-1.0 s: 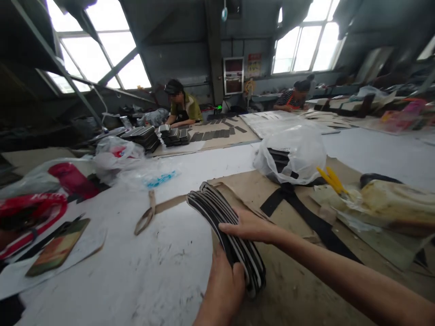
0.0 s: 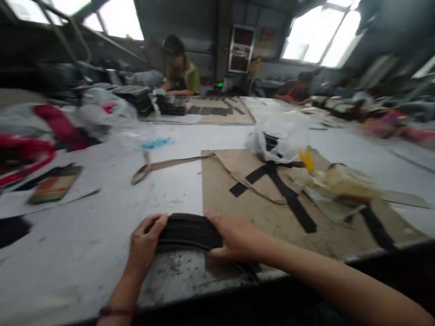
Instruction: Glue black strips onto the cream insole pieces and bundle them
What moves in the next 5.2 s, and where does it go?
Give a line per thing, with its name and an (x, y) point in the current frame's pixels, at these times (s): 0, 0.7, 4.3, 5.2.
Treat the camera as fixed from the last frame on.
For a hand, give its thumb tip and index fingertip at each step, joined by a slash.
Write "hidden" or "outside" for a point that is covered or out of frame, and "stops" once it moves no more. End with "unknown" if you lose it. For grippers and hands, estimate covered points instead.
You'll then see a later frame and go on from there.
stack of cream insole pieces with black strips: (190, 234) (202, 238) hidden hidden
left hand: (166, 216)/(166, 218) (156, 222)/(163, 217) unknown
right hand: (209, 261)/(201, 216) (234, 258)/(231, 231) unknown

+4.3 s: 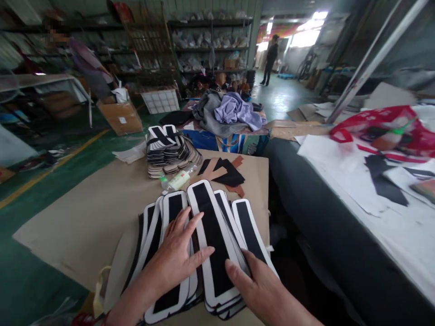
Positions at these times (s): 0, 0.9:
stack of cream insole pieces with black strips: (212, 243) (207, 226)
right hand: (230, 261)/(234, 252) (282, 250)/(271, 240)

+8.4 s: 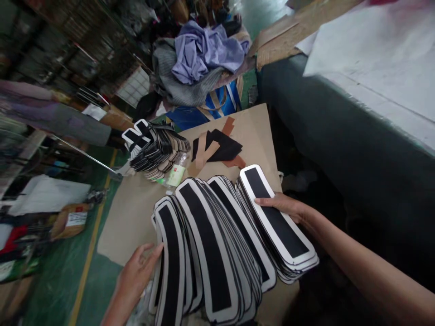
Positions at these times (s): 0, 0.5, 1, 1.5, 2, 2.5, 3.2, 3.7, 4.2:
stack of cream insole pieces with black strips: (277, 219) (275, 216) (275, 216) (277, 215) (266, 220) (262, 219) (266, 228) (265, 232) (263, 219)
left hand: (161, 246)/(156, 249) (221, 237)/(227, 220) (256, 216)/(253, 221) (249, 217)/(249, 223) (250, 217)/(246, 223) (246, 217)/(244, 223) (245, 219)/(249, 220) (246, 221)/(246, 223) (252, 228)/(247, 227)
right hand: (255, 201)/(255, 203) (257, 201)/(256, 200) (260, 200)/(257, 198) (265, 197)/(259, 198) (253, 193)/(247, 197) (245, 197)/(254, 194) (253, 223)/(258, 187) (258, 216)/(264, 197) (255, 213)/(264, 192)

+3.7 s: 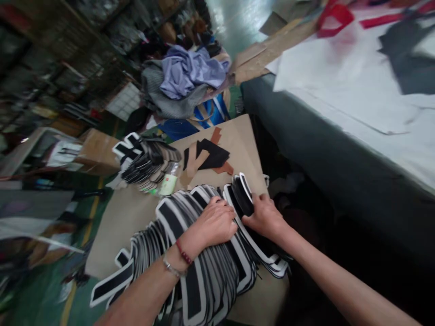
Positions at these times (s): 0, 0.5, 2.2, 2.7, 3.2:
stack of cream insole pieces with black strips: (256, 231) (253, 219) outside outside (198, 312)
left hand: (236, 222)/(237, 223) (243, 228)/(239, 228) unknown

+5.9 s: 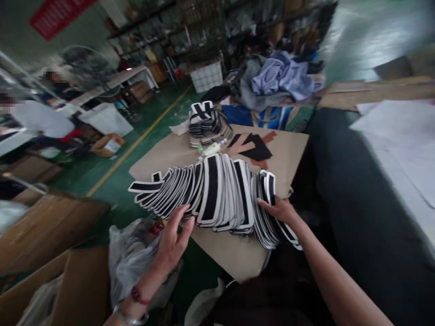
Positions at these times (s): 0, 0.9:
left hand: (193, 219)/(193, 206) (286, 212)/(289, 203)

